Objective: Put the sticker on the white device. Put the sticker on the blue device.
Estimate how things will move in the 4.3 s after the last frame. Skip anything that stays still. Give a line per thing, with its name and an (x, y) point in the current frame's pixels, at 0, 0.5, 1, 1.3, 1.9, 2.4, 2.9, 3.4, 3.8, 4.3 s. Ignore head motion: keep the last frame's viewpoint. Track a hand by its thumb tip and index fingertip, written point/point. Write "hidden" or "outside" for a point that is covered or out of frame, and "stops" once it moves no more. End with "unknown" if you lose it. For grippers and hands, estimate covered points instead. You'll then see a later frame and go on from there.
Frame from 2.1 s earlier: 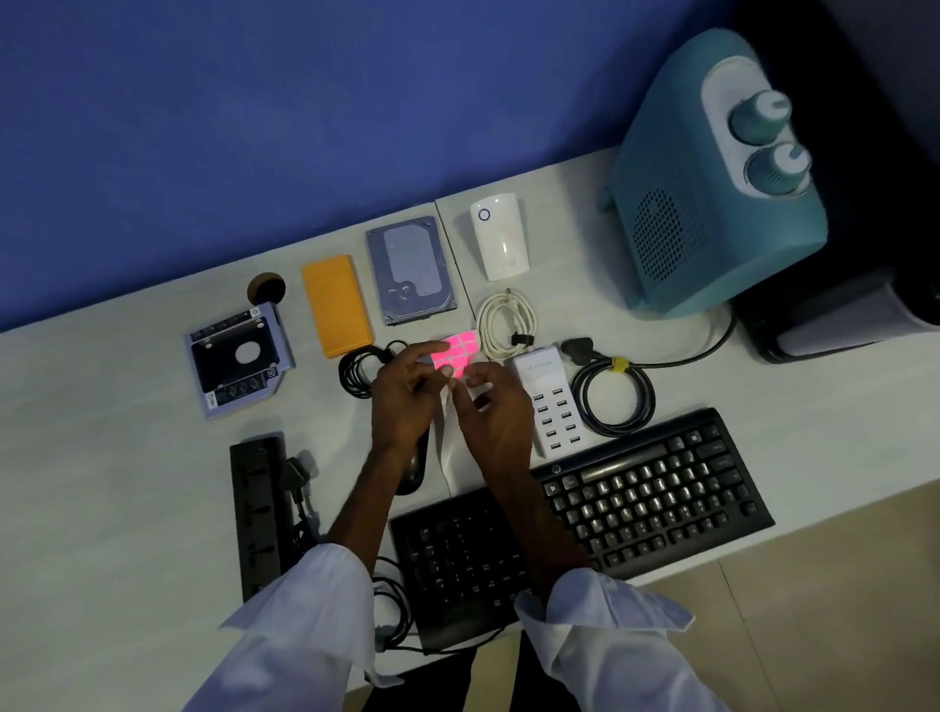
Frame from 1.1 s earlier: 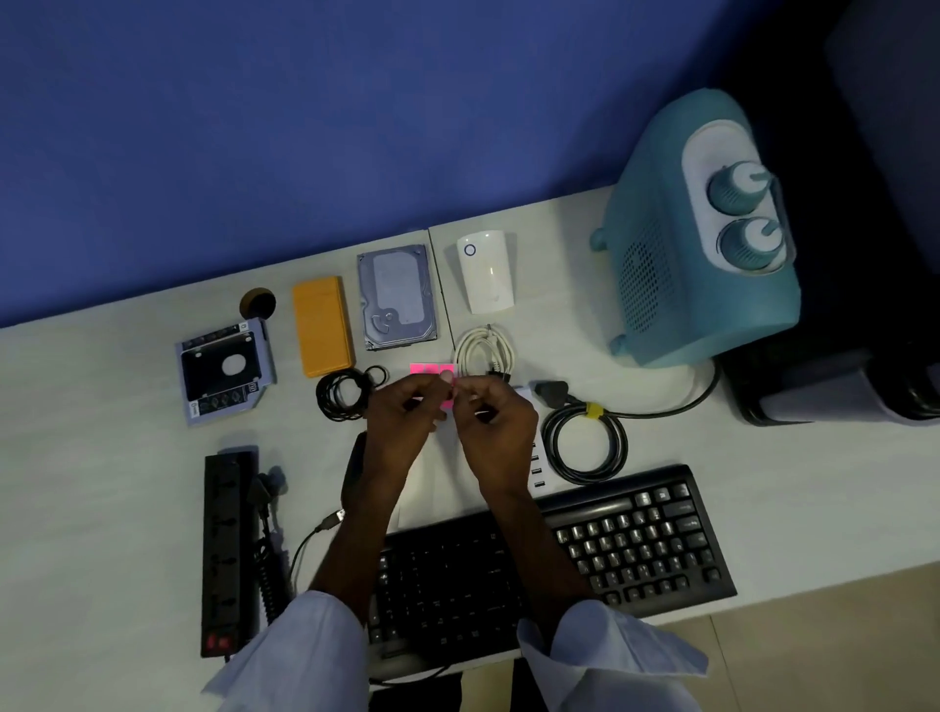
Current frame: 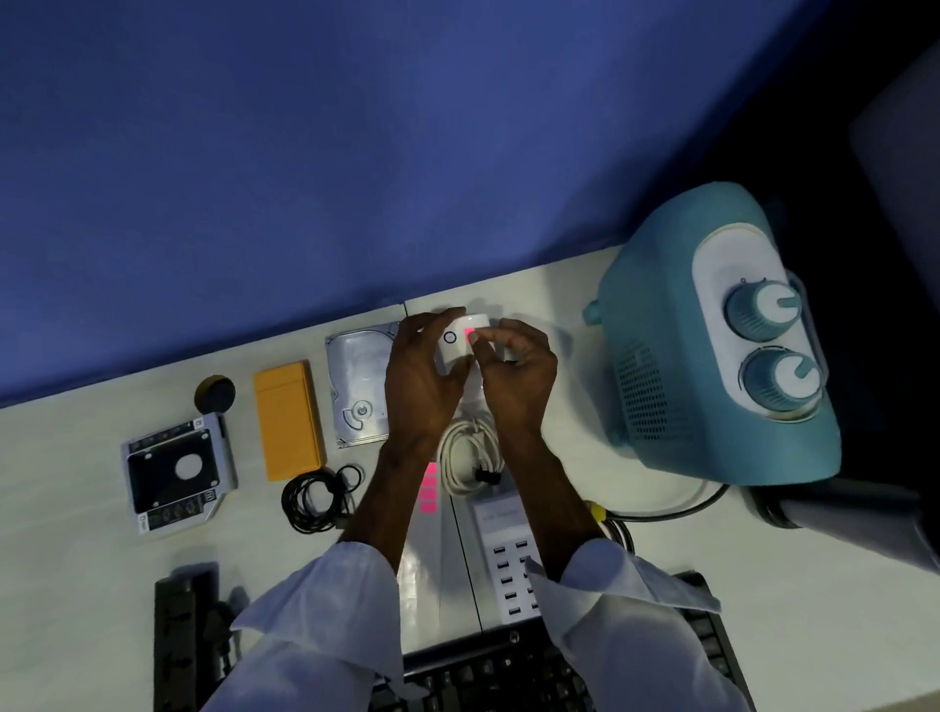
white backing sheet with pink stickers: (421, 551) (421, 551) (421, 551) (421, 551) (400, 552) (409, 567) (426, 587) stops
small pink sticker: hidden hidden hidden hidden hidden hidden hidden (422, 537) (539, 546) hidden
left hand: (466, 350)/(455, 316) (473, 351)/(456, 314) (433, 416)/(419, 377) (400, 537)/(392, 496) (408, 534)/(400, 493) (407, 542)/(406, 518) (391, 531)/(399, 521) (413, 540)/(421, 535) (563, 517)/(537, 470) (858, 434)/(695, 316)
right hand: (475, 334)/(488, 328) (471, 327)/(498, 342) (473, 403)/(485, 389) (415, 544)/(421, 529) (419, 526)/(430, 512) (425, 533)/(419, 524) (434, 540)/(427, 527) (435, 530)/(431, 522) (549, 548)/(548, 541) (682, 550)/(681, 533)

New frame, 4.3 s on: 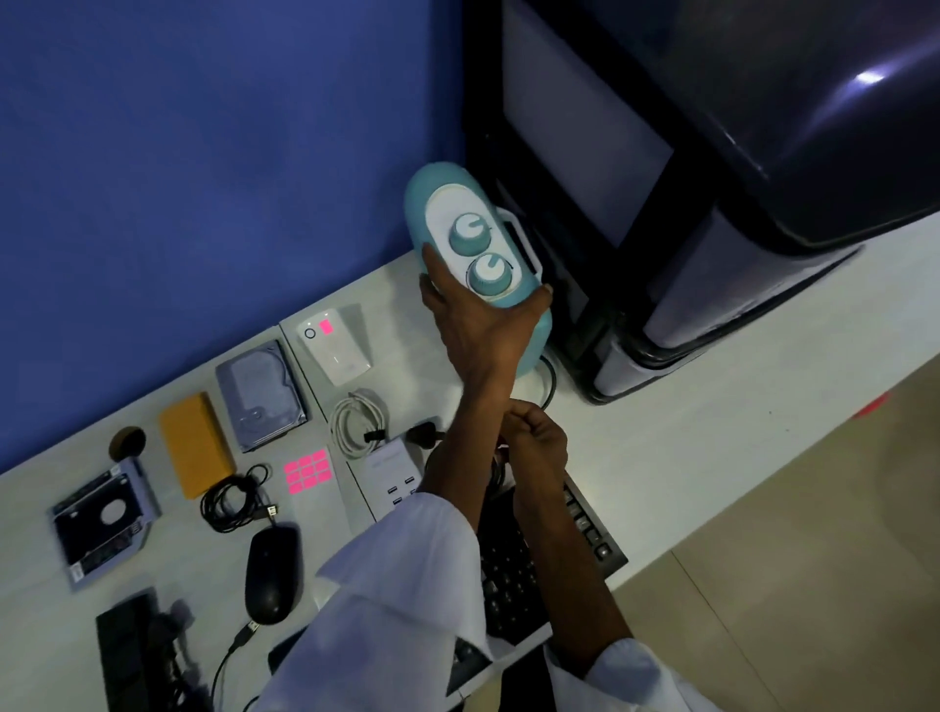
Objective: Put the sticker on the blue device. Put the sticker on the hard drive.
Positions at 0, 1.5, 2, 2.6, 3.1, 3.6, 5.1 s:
small pink sticker: hidden (451, 283) (430, 296) (446, 302) hidden hidden hidden
blue fan heater: (477, 264) (380, 345) (382, 347) (389, 350) (379, 306) (411, 291) (466, 269)
left hand: (551, 293)/(434, 250) (315, 410)/(346, 388) (325, 404)/(368, 376) (332, 415)/(368, 397) (350, 365)/(337, 347) (457, 307)/(380, 297) (329, 498)/(309, 468)
right hand: (500, 425)/(492, 410) (459, 287)/(454, 282) (437, 301)/(441, 295) (452, 297)/(473, 282) (495, 315)/(486, 323) (496, 345)/(486, 353) (379, 477)/(383, 463)

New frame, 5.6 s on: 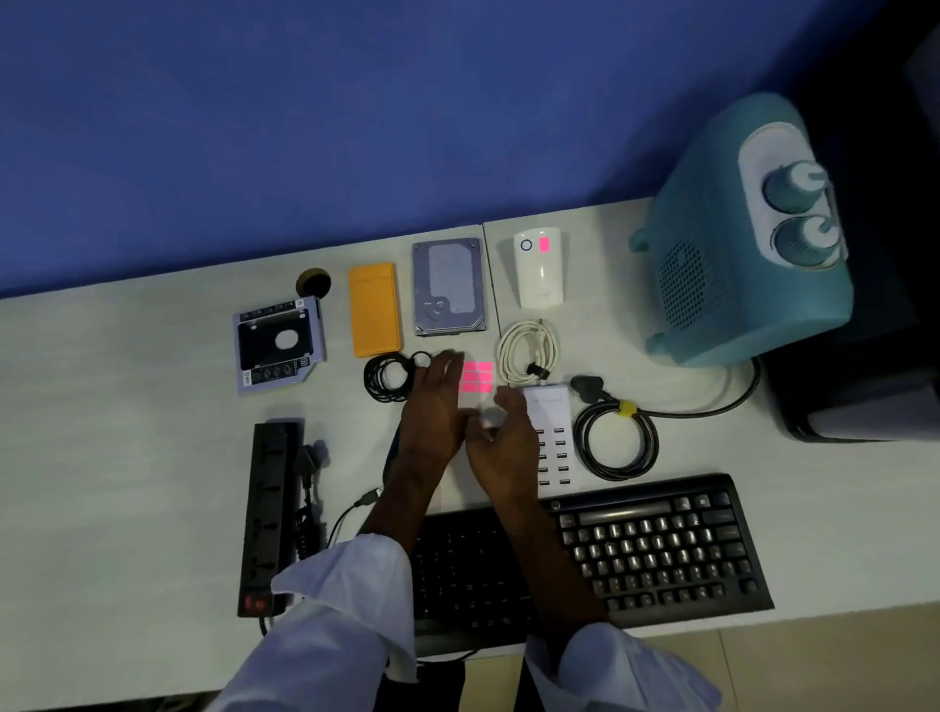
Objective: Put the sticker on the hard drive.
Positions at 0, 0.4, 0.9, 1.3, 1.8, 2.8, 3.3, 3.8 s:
white backing sheet with pink stickers: (472, 411) (458, 427) (462, 429) (465, 428) (472, 433) stops
small pink sticker: hidden hidden hidden hidden (460, 367) (454, 261) stops
left hand: (472, 415)/(456, 359) (468, 402)/(457, 358) (463, 392)/(463, 373) (459, 379)/(463, 377) (447, 366)/(451, 357) (463, 286)/(439, 275) (460, 297)/(434, 274) (456, 306)/(438, 280)
right hand: (473, 414)/(494, 390) (471, 396)/(476, 393) (478, 400)/(476, 391) (479, 397)/(475, 386) (468, 358)/(462, 367) (459, 258)/(460, 262) (451, 252)/(457, 249) (463, 281)/(467, 255)

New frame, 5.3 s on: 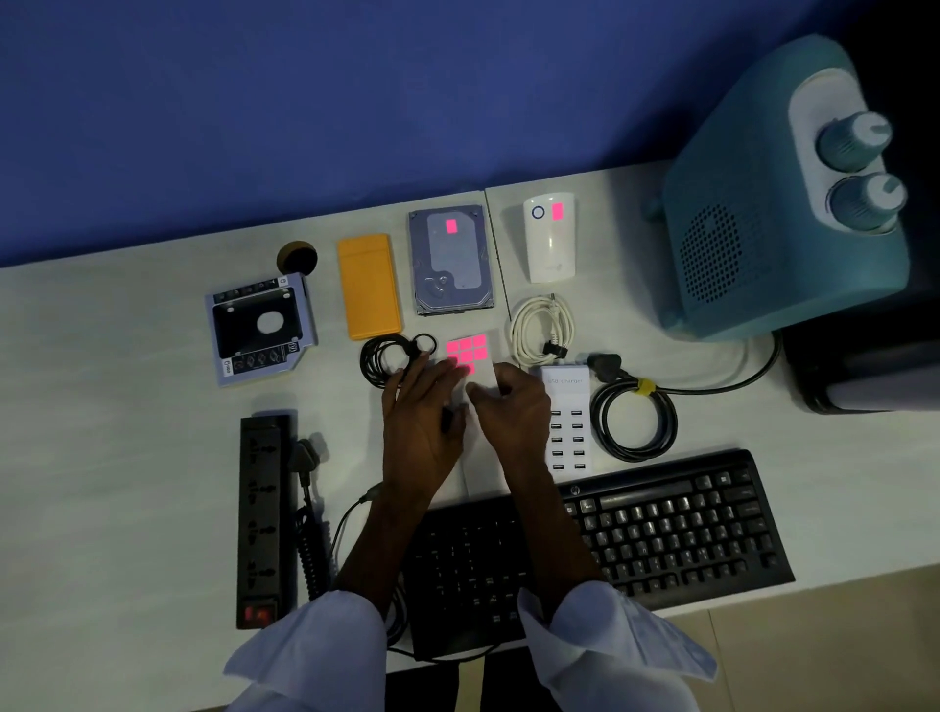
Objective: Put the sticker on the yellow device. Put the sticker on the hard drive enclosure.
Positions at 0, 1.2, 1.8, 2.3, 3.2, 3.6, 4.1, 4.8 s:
white backing sheet with pink stickers: (474, 414) (419, 314) stops
small pink sticker: hidden (424, 365) (387, 275) (375, 258) (348, 296) hidden hidden hidden
yellow power bank: (370, 286) (370, 286) (367, 278) (355, 283) (362, 304) (344, 274) (362, 278) (364, 290)
left hand: (462, 398)/(461, 366) (417, 363)/(421, 349) (389, 295)/(342, 279) (335, 275)/(339, 256) (324, 300)/(355, 285) (353, 270)/(325, 256) (401, 283)/(341, 265) (464, 418)/(450, 385)
right hand: (472, 386)/(479, 388) (429, 351)/(428, 350) (390, 274)/(388, 274) (380, 261)/(383, 256) (348, 282)/(380, 277) (397, 321)/(407, 301) (446, 348)/(451, 327) (477, 424)/(499, 390)

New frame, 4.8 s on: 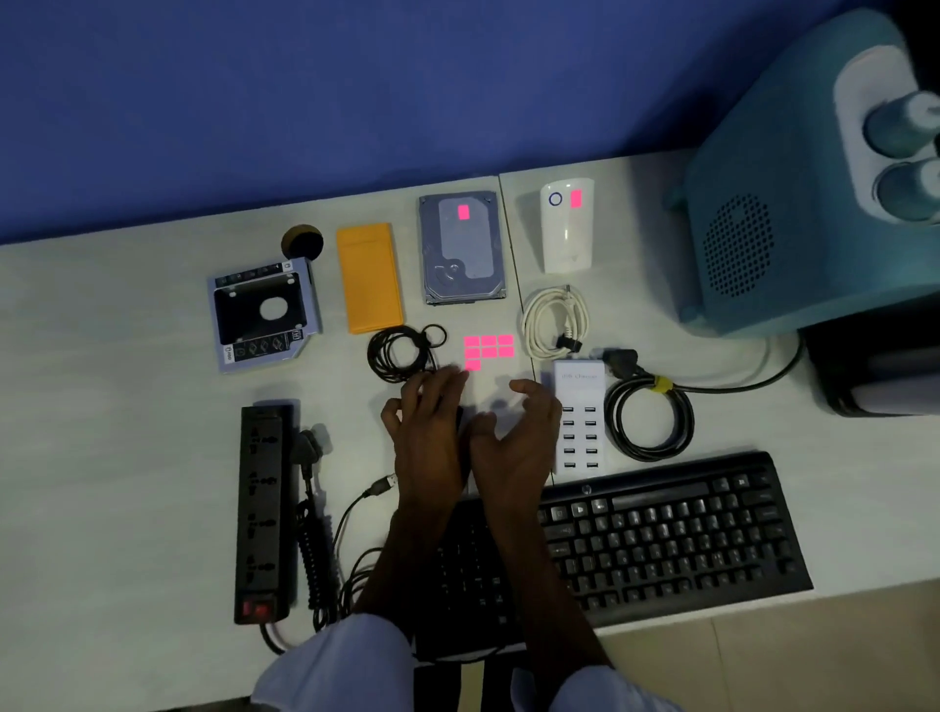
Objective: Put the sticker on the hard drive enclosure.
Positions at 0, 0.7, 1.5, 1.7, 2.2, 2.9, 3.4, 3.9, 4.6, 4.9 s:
white backing sheet with pink stickers: (492, 404) (475, 410) (483, 416) (485, 418) (485, 419) (450, 380) stops
small pink sticker: hidden hidden hidden hidden hidden (419, 367) (370, 331) (338, 293) (297, 317) (298, 322)
black and silver hard drive enclosure: (264, 313) (264, 313) (264, 313) (264, 313) (264, 313) (264, 313) (265, 313) (288, 279) (333, 334) (338, 339)
left hand: (473, 413)/(459, 378) (467, 412)/(464, 380) (472, 380)/(462, 355) (467, 377)/(460, 356) (467, 375)/(462, 360) (419, 374)/(416, 359) (323, 317)/(236, 302) (254, 266)/(289, 259) (278, 336)/(323, 316) (284, 336)/(329, 319)
right hand: (487, 419)/(511, 385) (465, 383)/(479, 386) (476, 383)/(491, 351) (475, 387)/(485, 351) (475, 392)/(484, 350) (420, 360)/(421, 360) (375, 339)/(370, 334) (347, 294)/(346, 289) (300, 316)/(307, 309) (299, 318)/(327, 307)

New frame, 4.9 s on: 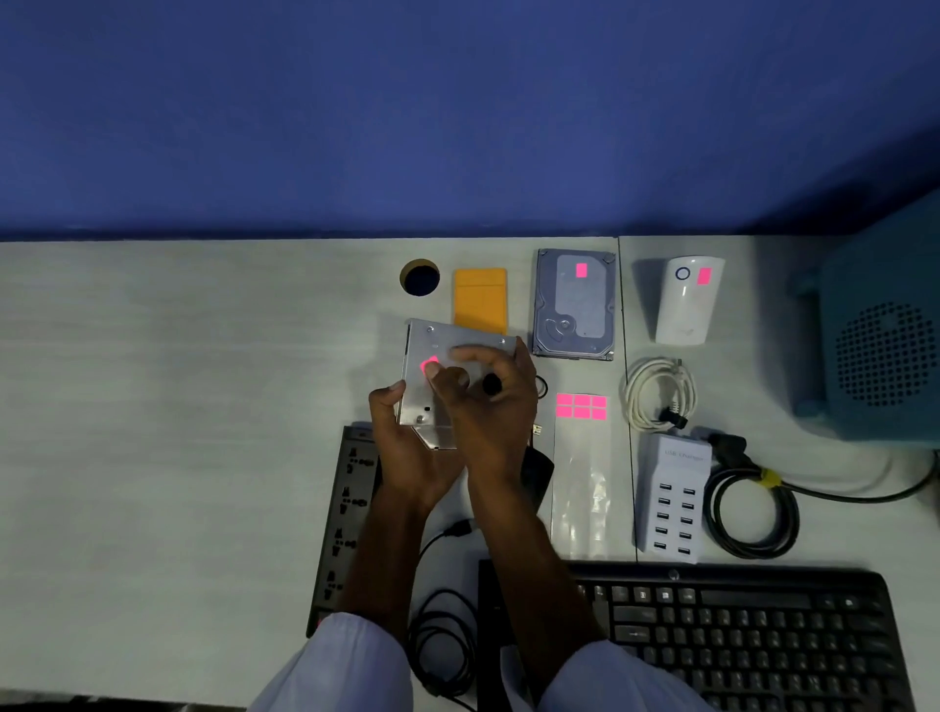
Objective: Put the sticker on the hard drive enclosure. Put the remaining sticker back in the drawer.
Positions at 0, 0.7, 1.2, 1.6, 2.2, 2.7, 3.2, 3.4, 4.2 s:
white backing sheet with pink stickers: (582, 476) (582, 476) (582, 476) (582, 476) (625, 501) (655, 500) outside outside outside
black and silver hard drive enclosure: (457, 382) (393, 345) (387, 354) stops
left hand: (419, 377)/(458, 365) (449, 352)/(382, 324) (444, 362)/(392, 337) (564, 483)/(558, 437) (554, 476)/(555, 436) (591, 453)/(571, 402) (859, 503)/(865, 490) outside outside
right hand: (432, 361)/(458, 353) (499, 400)/(518, 383) (560, 450)/(584, 432) (579, 496)/(614, 475) (581, 477)/(603, 464) (602, 462)/(607, 452) (873, 527)/(882, 520) outside outside

